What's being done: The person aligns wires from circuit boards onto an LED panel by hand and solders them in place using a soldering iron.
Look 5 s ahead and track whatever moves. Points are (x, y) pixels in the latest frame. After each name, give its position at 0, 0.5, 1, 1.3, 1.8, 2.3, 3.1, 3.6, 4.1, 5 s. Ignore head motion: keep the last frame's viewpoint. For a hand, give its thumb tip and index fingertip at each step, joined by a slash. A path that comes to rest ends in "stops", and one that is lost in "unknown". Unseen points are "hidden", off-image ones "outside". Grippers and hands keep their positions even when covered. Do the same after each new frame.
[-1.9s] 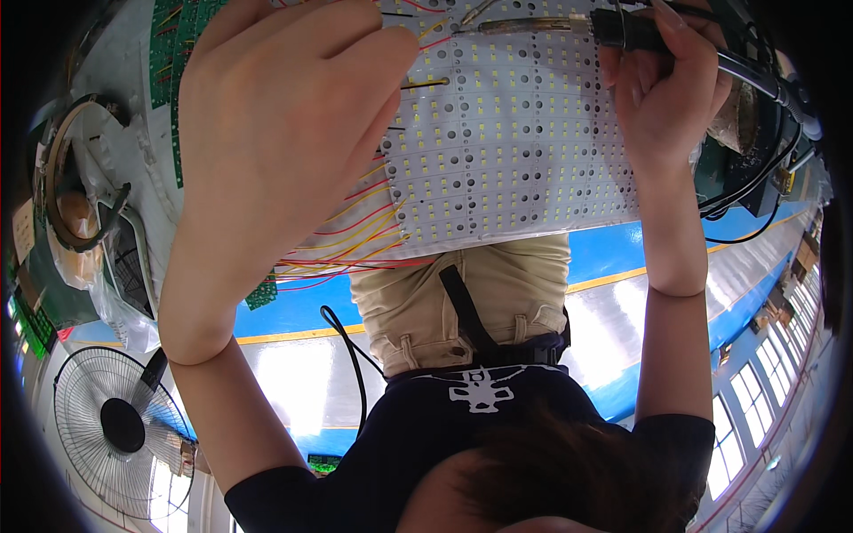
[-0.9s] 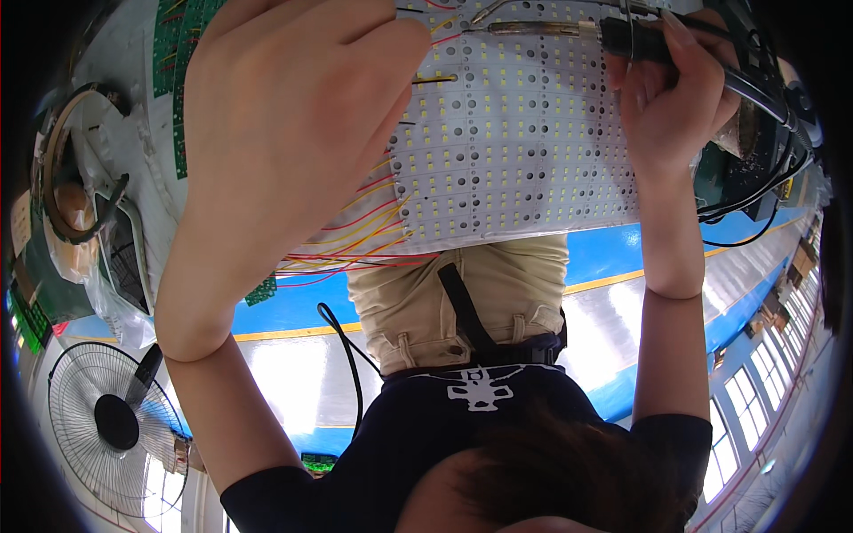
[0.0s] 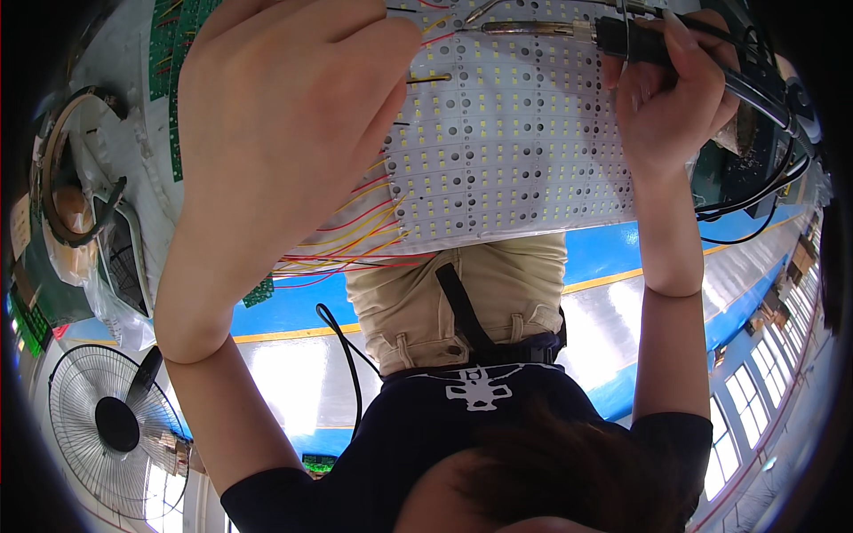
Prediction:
soldering iron with solder feed tube: (616, 37) (617, 39) (632, 28) (605, 14) (599, 0) outside outside outside outside outside
red wire: (428, 43) (431, 43) (370, 34) stops
green circuit board strip with wires: hidden hidden hidden (245, 139) (247, 123) (241, 127) (214, 114) (232, 117) (208, 88) (211, 67)
left hand: (393, 60)/(385, 67) (390, 65)/(390, 66) (354, 69)/(388, 30) (185, 153)/(193, 117) (235, 132)/(233, 110) (233, 100)/(210, 108) (185, 68)/(175, 82) (195, 85)/(190, 96) (175, 42)/(177, 56) (179, 60)/(168, 48)
right hand: (717, 59)/(695, 69) (662, 31)/(671, 38) (683, 23)/(659, 22) outside/(647, 7) outside/(633, 20) outside/(629, 10) outside/(631, 4) outside outside outside

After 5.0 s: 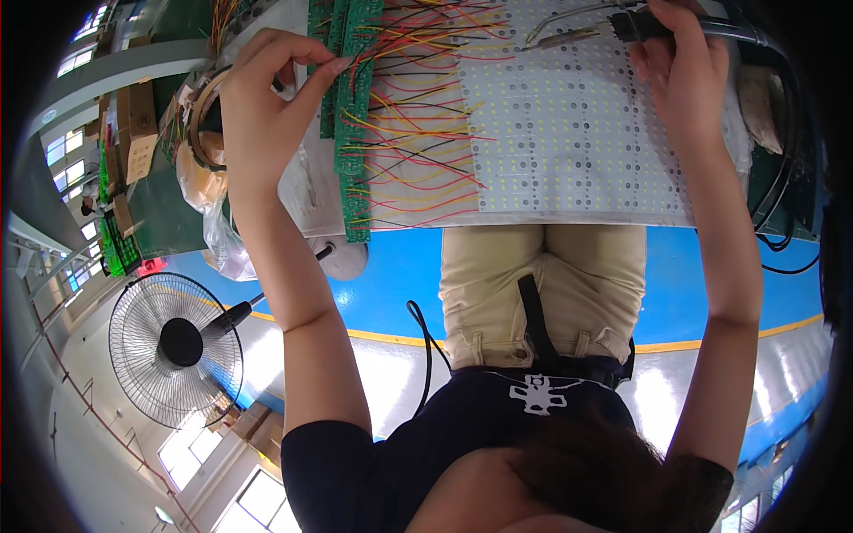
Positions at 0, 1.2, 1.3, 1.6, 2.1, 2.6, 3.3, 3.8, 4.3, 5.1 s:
yellow wire: hidden hidden hidden hidden hidden hidden hidden (418, 36) (393, 35) (356, 45)
red wire: hidden hidden hidden hidden hidden hidden hidden (410, 39) (375, 33) (295, 44)
left hand: (332, 64)/(324, 53) (358, 86)/(356, 74) (337, 59)/(337, 51) (364, 45)/(358, 41) (374, 68)/(363, 51) (375, 67)/(357, 66) (379, 63)/(373, 61) (386, 56)/(372, 49) (353, 52)/(338, 49) (313, 49)/(312, 42)

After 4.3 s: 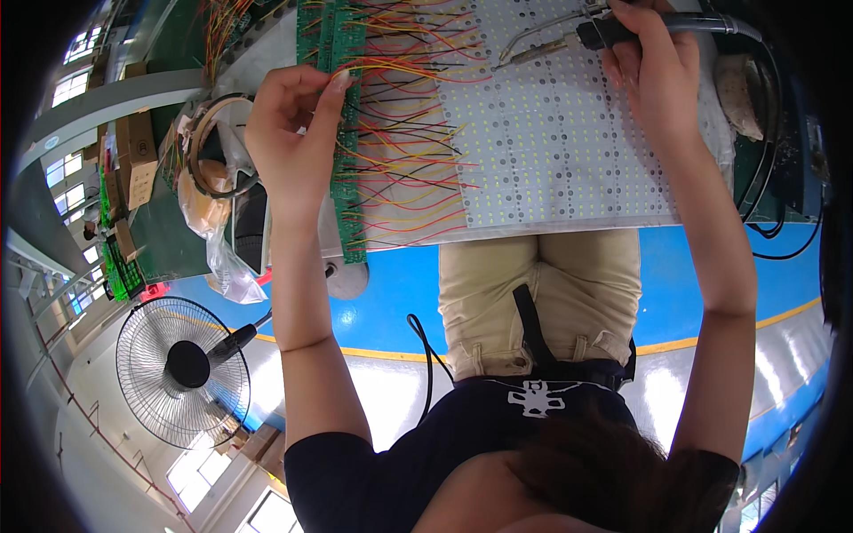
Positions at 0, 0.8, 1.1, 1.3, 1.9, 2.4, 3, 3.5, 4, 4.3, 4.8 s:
soldering iron with solder feed tube: (596, 33) (598, 33) (595, 31) (599, 27) (623, 40) (648, 68) (635, 63) (622, 63) (643, 71) (654, 75) (654, 73)
yellow wire: (377, 61) (342, 73) (315, 82) (342, 81) (419, 85) (486, 96) (491, 95) stops
red wire: (360, 60) (285, 75) (260, 94) (398, 99) (451, 93) (464, 130) (471, 137) (475, 134) stops
left hand: (340, 80)/(326, 78) (302, 79)/(301, 72) (300, 85)/(298, 82) (400, 110)/(387, 101) (448, 101)/(456, 88) (453, 108)/(467, 95) (458, 107)/(477, 95) stops
right hand: (617, 6)/(635, 30) (620, 8)/(637, 29) (617, 6)/(632, 27) (621, 3)/(637, 29) (652, 19)/(662, 52) (654, 71)/(673, 43) (674, 41)/(657, 43) (660, 41)/(645, 38) (642, 68)/(665, 31) (649, 77)/(682, 31) (651, 73)/(683, 31)

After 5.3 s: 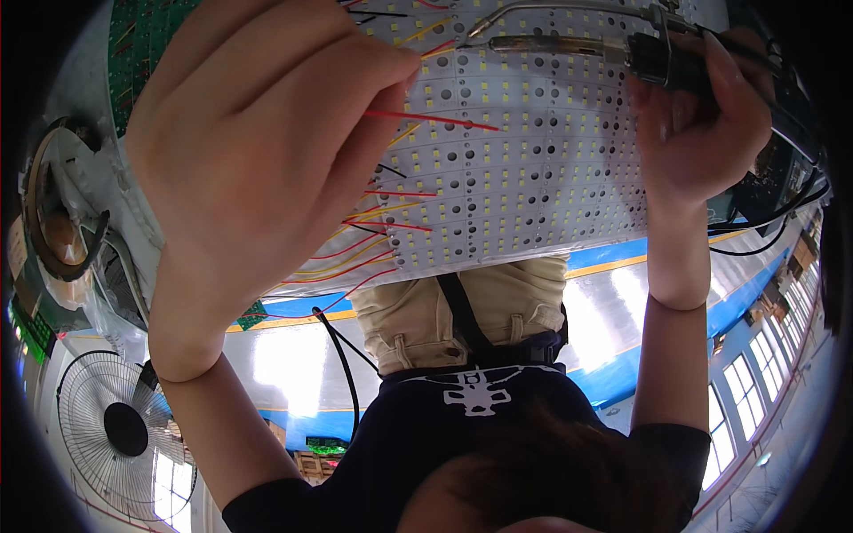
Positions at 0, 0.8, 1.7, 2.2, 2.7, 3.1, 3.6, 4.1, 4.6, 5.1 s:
yellow wire: (428, 57) hidden (424, 48) (376, 57) stops
red wire: (400, 115) hidden (388, 125) (134, 58) (348, 70) (364, 78) stops
right hand: (648, 53)/(717, 39) (639, 51)/(706, 33) (751, 59)/(711, 57) (703, 24)/(676, 41) (735, 48)/(713, 70) (726, 50)/(701, 69) (727, 53)/(689, 60) (722, 52)/(687, 59) (722, 53)/(690, 64) (658, 46)/(696, 31)

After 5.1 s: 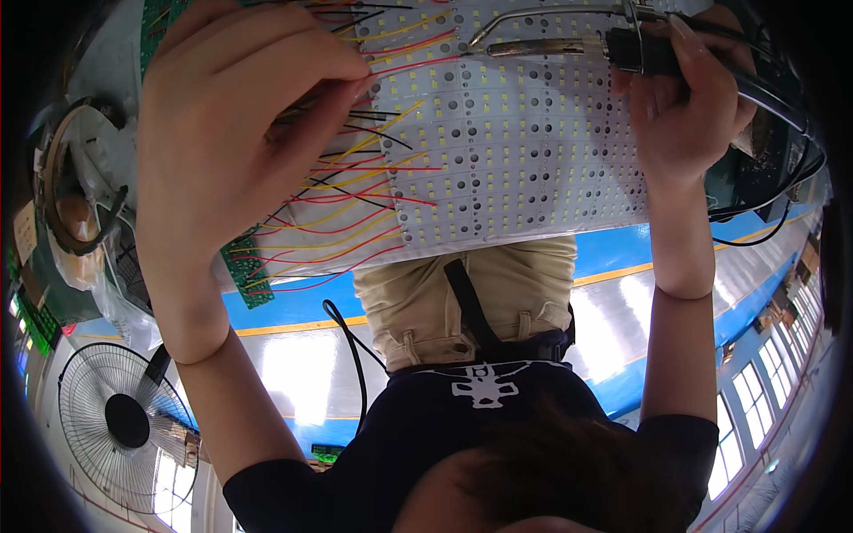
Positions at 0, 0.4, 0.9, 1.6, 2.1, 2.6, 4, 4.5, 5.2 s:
soldering iron with solder feed tube: (628, 49) (628, 49) (631, 49) (640, 37) (641, 31) (635, 28) (625, 39) stops
red wire: (380, 73) (380, 73) (381, 74) (356, 67) (356, 67) (356, 67) hidden hidden hidden
right hand: (650, 40)/(681, 20) (656, 34)/(679, 11) (654, 55)/(683, 24) (629, 45)/(670, 13) (642, 42)/(672, 15) (645, 43)/(670, 15) (705, 34)/(673, 52) (699, 32)/(670, 46) (697, 31)/(666, 44)

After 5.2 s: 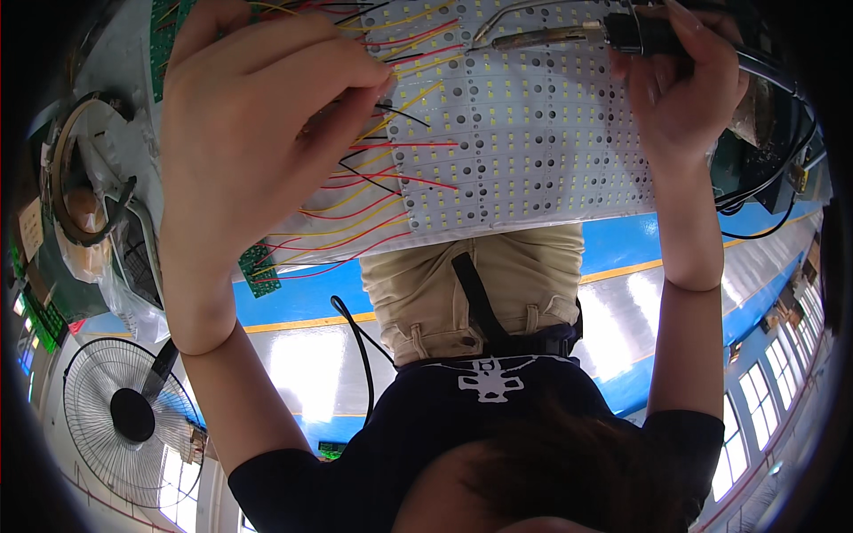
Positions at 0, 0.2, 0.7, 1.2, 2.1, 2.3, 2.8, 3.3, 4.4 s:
soldering iron with solder feed tube: (625, 32) (623, 32) (625, 34) (627, 35) (643, 28) (638, 25) (640, 28) (634, 27) (626, 40)
left hand: (358, 85)/(372, 75) (364, 87)/(372, 75) (363, 89)/(372, 77) (360, 88)/(377, 74) (200, 91)/(203, 56) (206, 142)/(215, 108) (244, 158)/(253, 128) (327, 132)/(342, 109) (377, 88)/(381, 83)
right hand: (698, 22)/(669, 35) (693, 18)/(667, 35) (695, 20)/(668, 38) (695, 24)/(671, 38) (646, 35)/(675, 7) (692, 31)/(669, 13) (705, 28)/(671, 14) (702, 15)/(681, 39) (708, 38)/(665, 40)

